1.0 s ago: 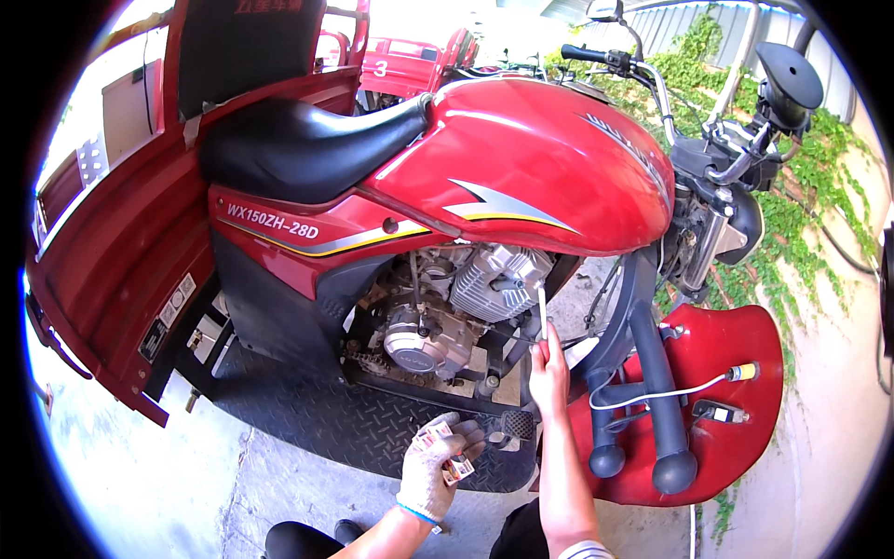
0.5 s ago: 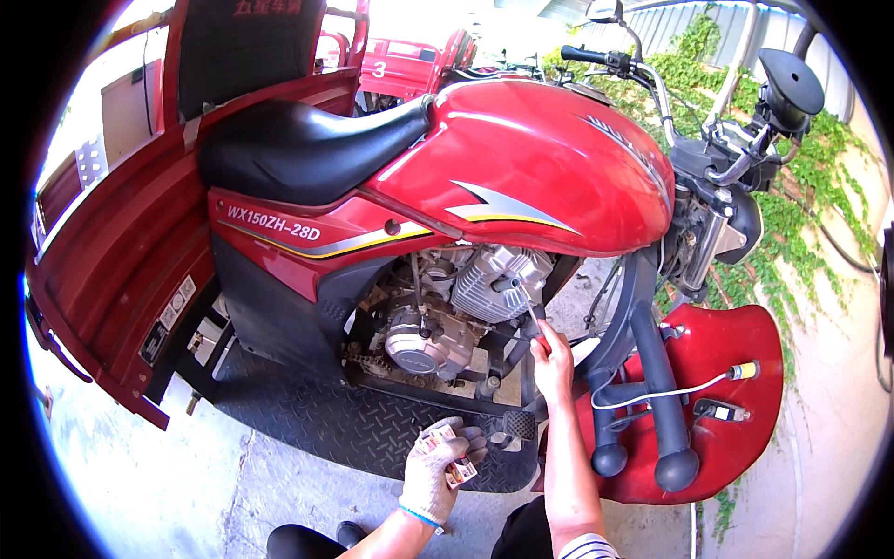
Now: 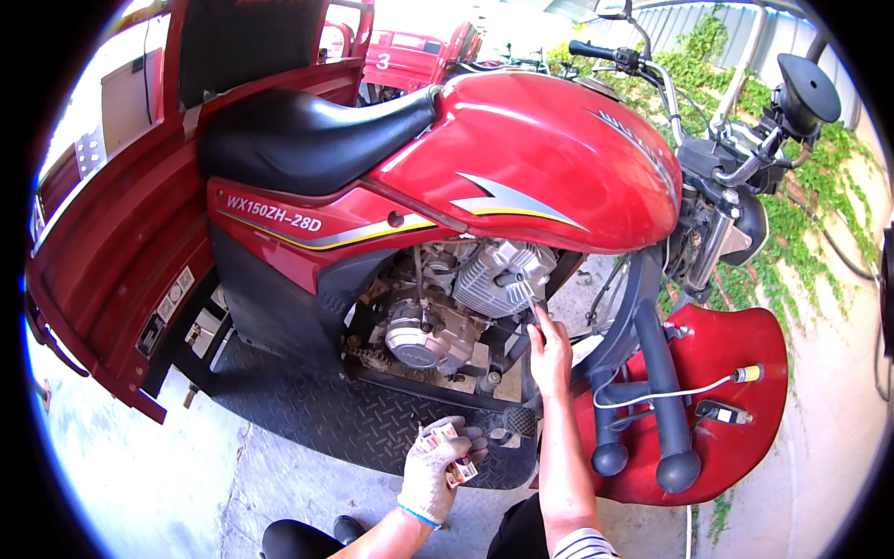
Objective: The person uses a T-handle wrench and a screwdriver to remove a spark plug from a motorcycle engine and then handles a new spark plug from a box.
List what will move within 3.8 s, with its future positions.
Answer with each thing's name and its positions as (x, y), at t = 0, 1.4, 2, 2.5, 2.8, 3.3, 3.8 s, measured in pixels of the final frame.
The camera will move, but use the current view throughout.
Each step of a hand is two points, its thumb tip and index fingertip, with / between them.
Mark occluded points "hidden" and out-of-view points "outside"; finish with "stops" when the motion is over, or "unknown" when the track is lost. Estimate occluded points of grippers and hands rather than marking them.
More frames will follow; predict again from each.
red-handled screwdriver with socket wrench: (535, 313) (523, 303) (523, 308) (532, 341) (452, 400) (461, 408) (459, 402)
orange and white spark plug boxes: (450, 454) (460, 466) (457, 465) (453, 455) (458, 465) (462, 472) (462, 464)
black spark plug cap: hidden hidden hidden hidden (531, 317) (513, 279) (502, 277)
left hand: (461, 443)/(459, 422) (476, 454)/(473, 434) (474, 459)/(470, 438) (470, 445)/(458, 413) (482, 462)/(467, 416) (487, 470)/(476, 431) (487, 459)/(475, 421)
right hand: (530, 328)/(537, 307) (521, 300)/(519, 322) (521, 304)/(516, 330) (534, 346)/(538, 325) (508, 364)/(484, 359) (524, 288)/(525, 273) (519, 283)/(516, 274)

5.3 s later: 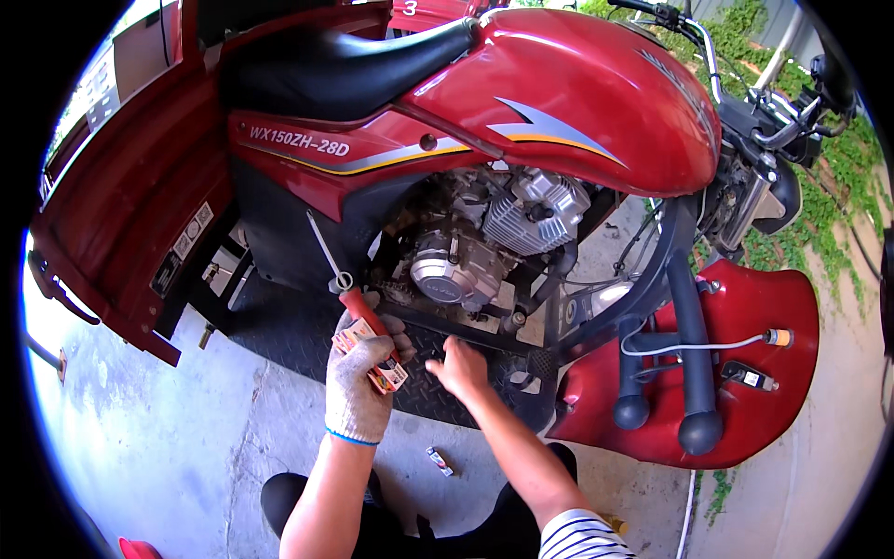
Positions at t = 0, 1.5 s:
red-handled screwdriver with socket wrench: (344, 285) (373, 285)
orange and white spark plug boxes: (370, 355) (395, 351)
left hand: (382, 346)/(374, 299) (407, 340)/(400, 303)
right hand: (437, 361)/(449, 349) (547, 206)/(548, 206)

